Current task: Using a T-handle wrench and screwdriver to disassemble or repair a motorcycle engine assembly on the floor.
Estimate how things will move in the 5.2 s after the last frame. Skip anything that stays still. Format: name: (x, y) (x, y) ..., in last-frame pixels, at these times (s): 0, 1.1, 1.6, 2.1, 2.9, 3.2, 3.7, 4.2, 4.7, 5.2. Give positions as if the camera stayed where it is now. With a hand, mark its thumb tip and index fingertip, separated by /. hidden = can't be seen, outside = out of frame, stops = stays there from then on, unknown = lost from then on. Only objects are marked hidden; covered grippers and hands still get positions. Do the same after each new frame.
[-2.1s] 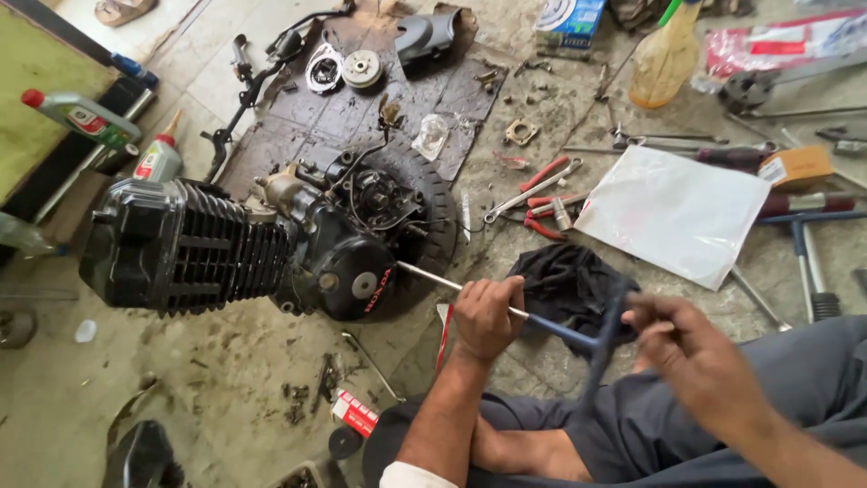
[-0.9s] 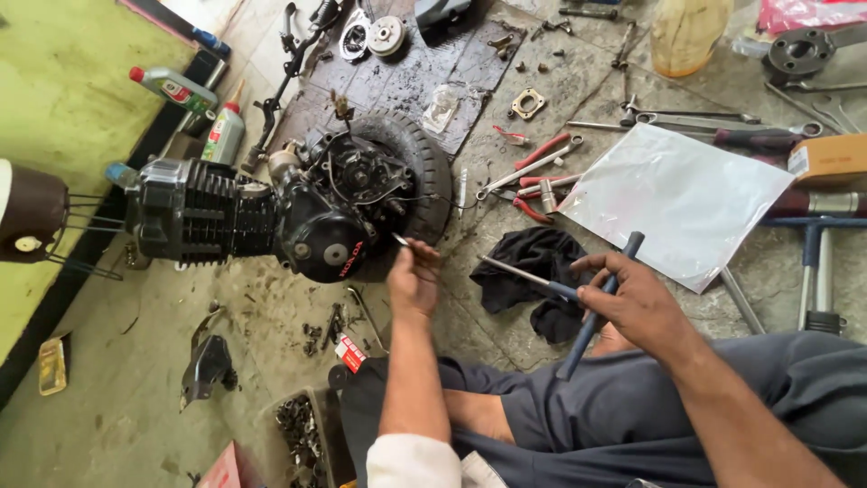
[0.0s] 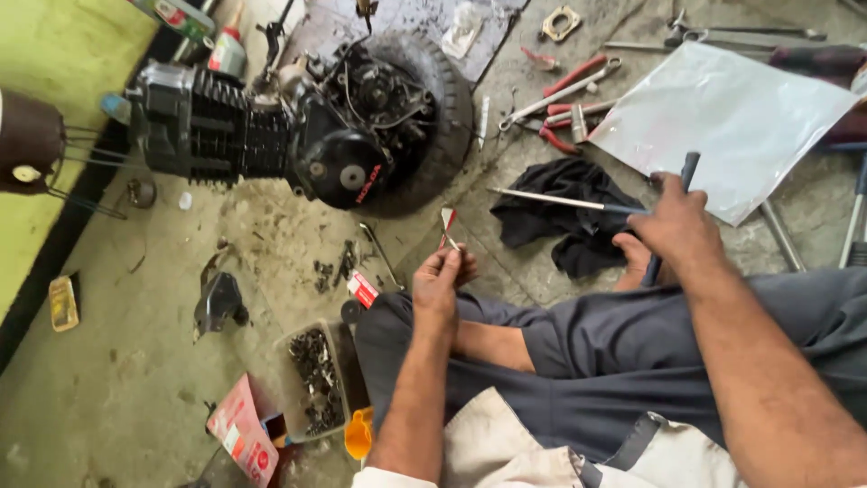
blue T-handle socket wrench: (606, 207) (622, 230) (608, 221) (591, 221) (585, 205) (577, 216) (500, 223) (479, 215) (477, 209) (473, 196)
left hand: (451, 251)/(462, 248) (347, 256)/(349, 257) (362, 246)/(362, 246) (393, 181)/(392, 176) (395, 171)/(392, 168) (396, 169)/(400, 160) (399, 170)/(406, 156) (399, 167)/(403, 154) (395, 160)/(405, 140) (479, 207)/(483, 190)
right hand: (630, 223)/(665, 176) (646, 244)/(674, 216) (630, 238)/(652, 217) (617, 233)/(636, 208) (624, 214)/(682, 174) (616, 211)/(605, 209) (523, 255)/(516, 220) (510, 253)/(485, 218) (479, 233)/(470, 207) (542, 181)/(535, 208)

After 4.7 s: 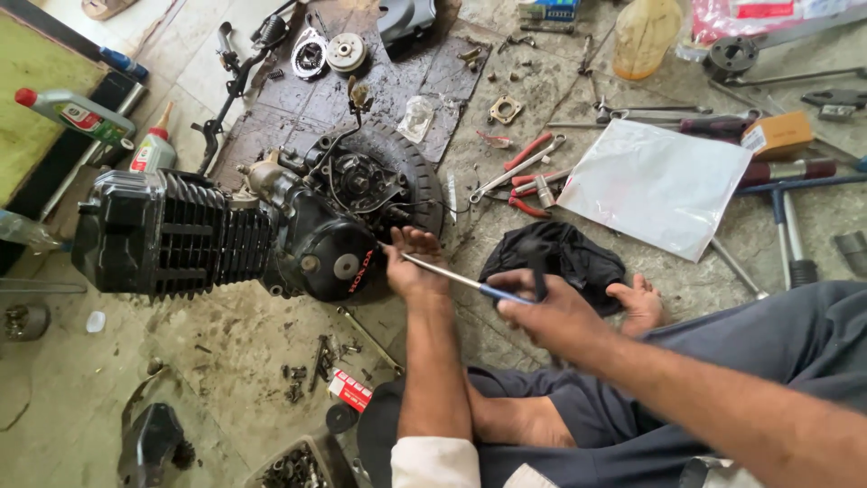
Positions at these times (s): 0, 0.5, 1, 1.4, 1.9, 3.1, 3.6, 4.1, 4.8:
left hand: (386, 250)/(396, 230) (491, 286)/(490, 269) (483, 278)/(481, 258) (466, 278)/(469, 258) (473, 278)/(464, 255) (518, 288)/(509, 287) (507, 279)/(501, 281) (529, 302)/(509, 290) (517, 287)/(513, 285)
right hand: (502, 314)/(487, 289) (552, 256)/(541, 279) (573, 334)/(566, 285) (589, 335)/(591, 300) (624, 322)/(621, 294) (542, 254)/(562, 199) (485, 267)/(493, 204) (527, 304)/(545, 298) (558, 284)/(560, 284)

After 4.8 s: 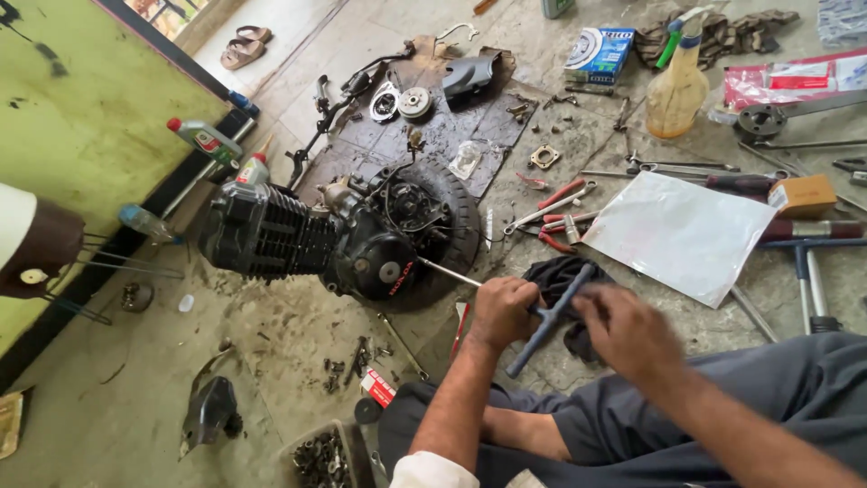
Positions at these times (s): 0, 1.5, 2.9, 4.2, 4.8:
blue T-handle socket wrench: (520, 302) (542, 305) (530, 301) (498, 287) (508, 300)
left hand: (536, 307)/(531, 304) (543, 281)/(532, 288) (534, 280)/(520, 291) (520, 270)/(504, 285) (513, 270)/(499, 285)
right hand: (568, 304)/(574, 307) (598, 288)/(611, 314) (582, 299)/(607, 295) (533, 327)/(529, 313) (532, 320)/(550, 337)

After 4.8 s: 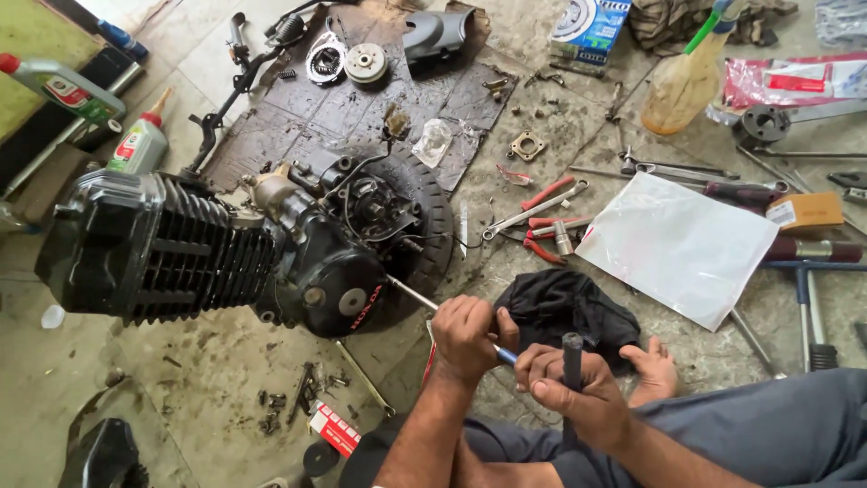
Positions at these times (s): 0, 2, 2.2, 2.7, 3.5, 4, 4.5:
blue T-handle socket wrench: (500, 352) (515, 315) (511, 318) (514, 314) (509, 313) (508, 314) (500, 308)
left hand: (502, 308)/(485, 329) (516, 288)/(518, 265) (512, 286)/(514, 264) (506, 277)/(507, 256) (496, 268)/(496, 245) (492, 265)/(485, 243) (488, 258)/(484, 229)
right hand: (537, 390)/(555, 407) (720, 332)/(697, 393) (783, 322)/(742, 374) (633, 380)/(639, 363) (651, 361)/(674, 367) (617, 377)/(599, 326) (567, 393)/(580, 366)

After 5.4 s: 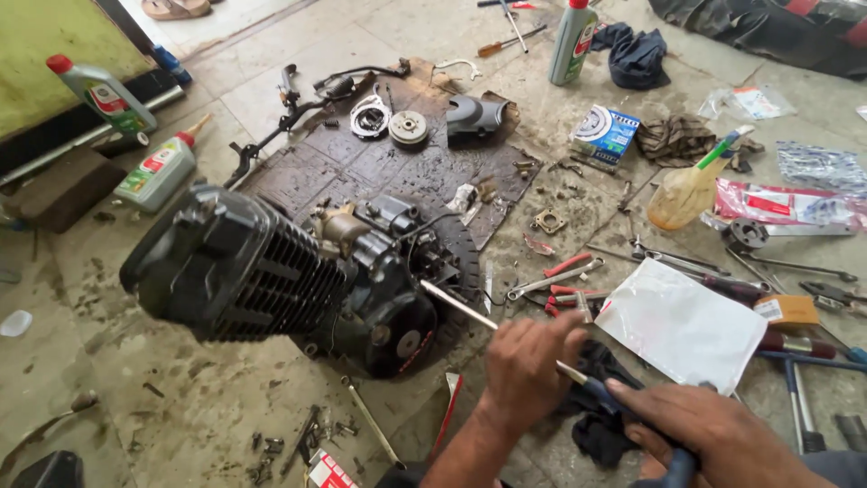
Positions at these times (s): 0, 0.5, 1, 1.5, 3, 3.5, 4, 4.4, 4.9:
blue T-handle socket wrench: (585, 381) (564, 372) (583, 374) (570, 363) (571, 367) (566, 366) (554, 373) (559, 373) (584, 375)
left hand: (579, 332)/(576, 316) (550, 314)/(543, 298) (598, 348)/(603, 331) (577, 334)/(582, 313) (560, 318)/(556, 296) (553, 315)/(544, 291) (537, 309)/(536, 284) (556, 320)/(547, 290) (538, 306)/(532, 278)
right hand: (641, 447)/(614, 384) (649, 460)/(586, 377) (688, 388)/(678, 398) (771, 438)/outside (740, 430)/(725, 425) (668, 441)/(641, 391) (626, 423)/(635, 448) (640, 421)/(641, 415) (648, 457)/(611, 375)

